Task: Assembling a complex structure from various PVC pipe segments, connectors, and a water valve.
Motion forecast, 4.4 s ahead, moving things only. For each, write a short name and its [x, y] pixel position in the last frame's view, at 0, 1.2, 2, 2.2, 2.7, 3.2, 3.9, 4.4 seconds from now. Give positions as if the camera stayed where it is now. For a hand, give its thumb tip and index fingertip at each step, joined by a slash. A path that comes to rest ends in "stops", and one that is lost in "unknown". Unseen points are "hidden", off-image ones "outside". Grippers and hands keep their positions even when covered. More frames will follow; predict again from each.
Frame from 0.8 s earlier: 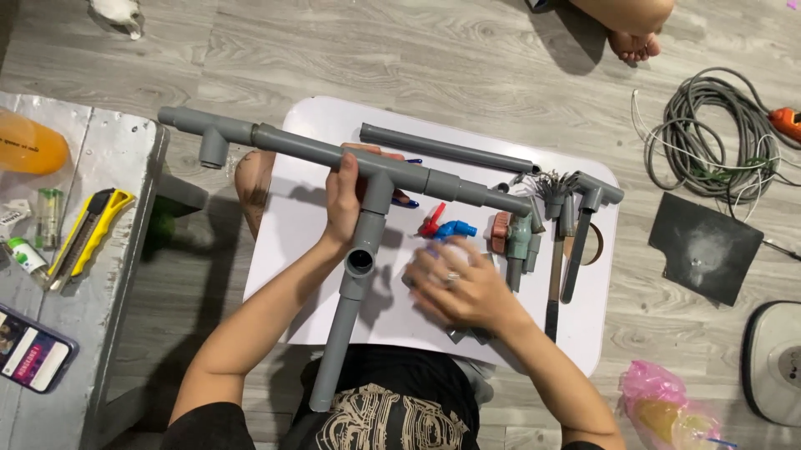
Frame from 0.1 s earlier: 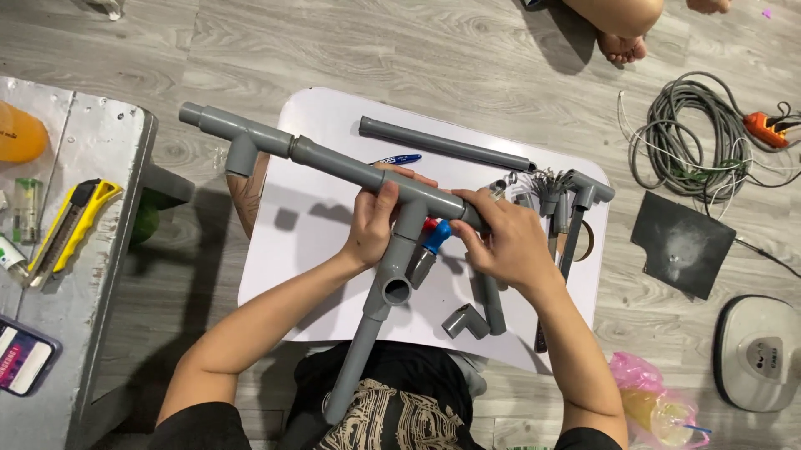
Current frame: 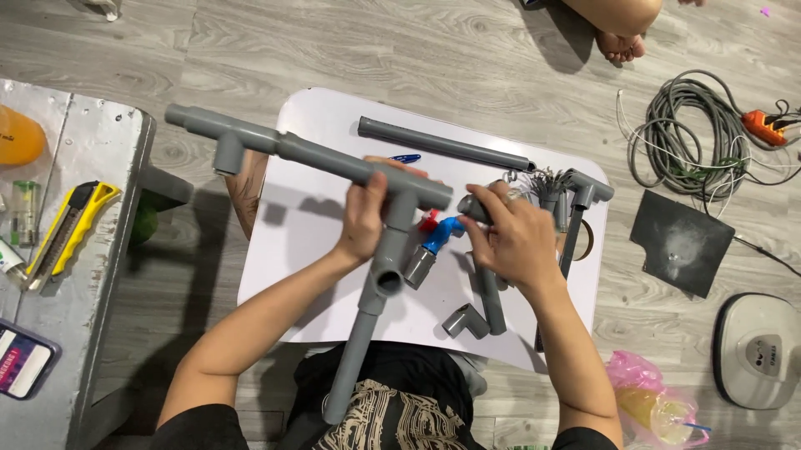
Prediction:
large branched gray PVC pipe assembly: [399, 211] [376, 183] [380, 189] [385, 190] [388, 189] [388, 195] [393, 199] [394, 200]
stepped gray PVC pipe with coupling: [491, 215] [447, 181] stops
gray PVC elbow connector: [466, 320] [466, 320] [530, 288] [559, 273] [522, 283] stops
short straight gray PVC pipe: [488, 295] [488, 295] [488, 295] [488, 295] [488, 295] [504, 281] [516, 222] [501, 206]
left hand: [374, 168]/[403, 166] [344, 141]/[375, 140] [350, 147]/[380, 147] [359, 146]/[387, 147] [364, 146]/[392, 147] [358, 153]/[387, 154] [370, 157]/[395, 160] [370, 158]/[396, 162]
right hand: [462, 215]/[467, 188] [473, 223]/[467, 209] [514, 296]/[527, 276] [545, 277]/[564, 270] [479, 306]/[490, 309] [496, 298]/[511, 266] [517, 234]/[530, 226] [501, 217]/[514, 206]

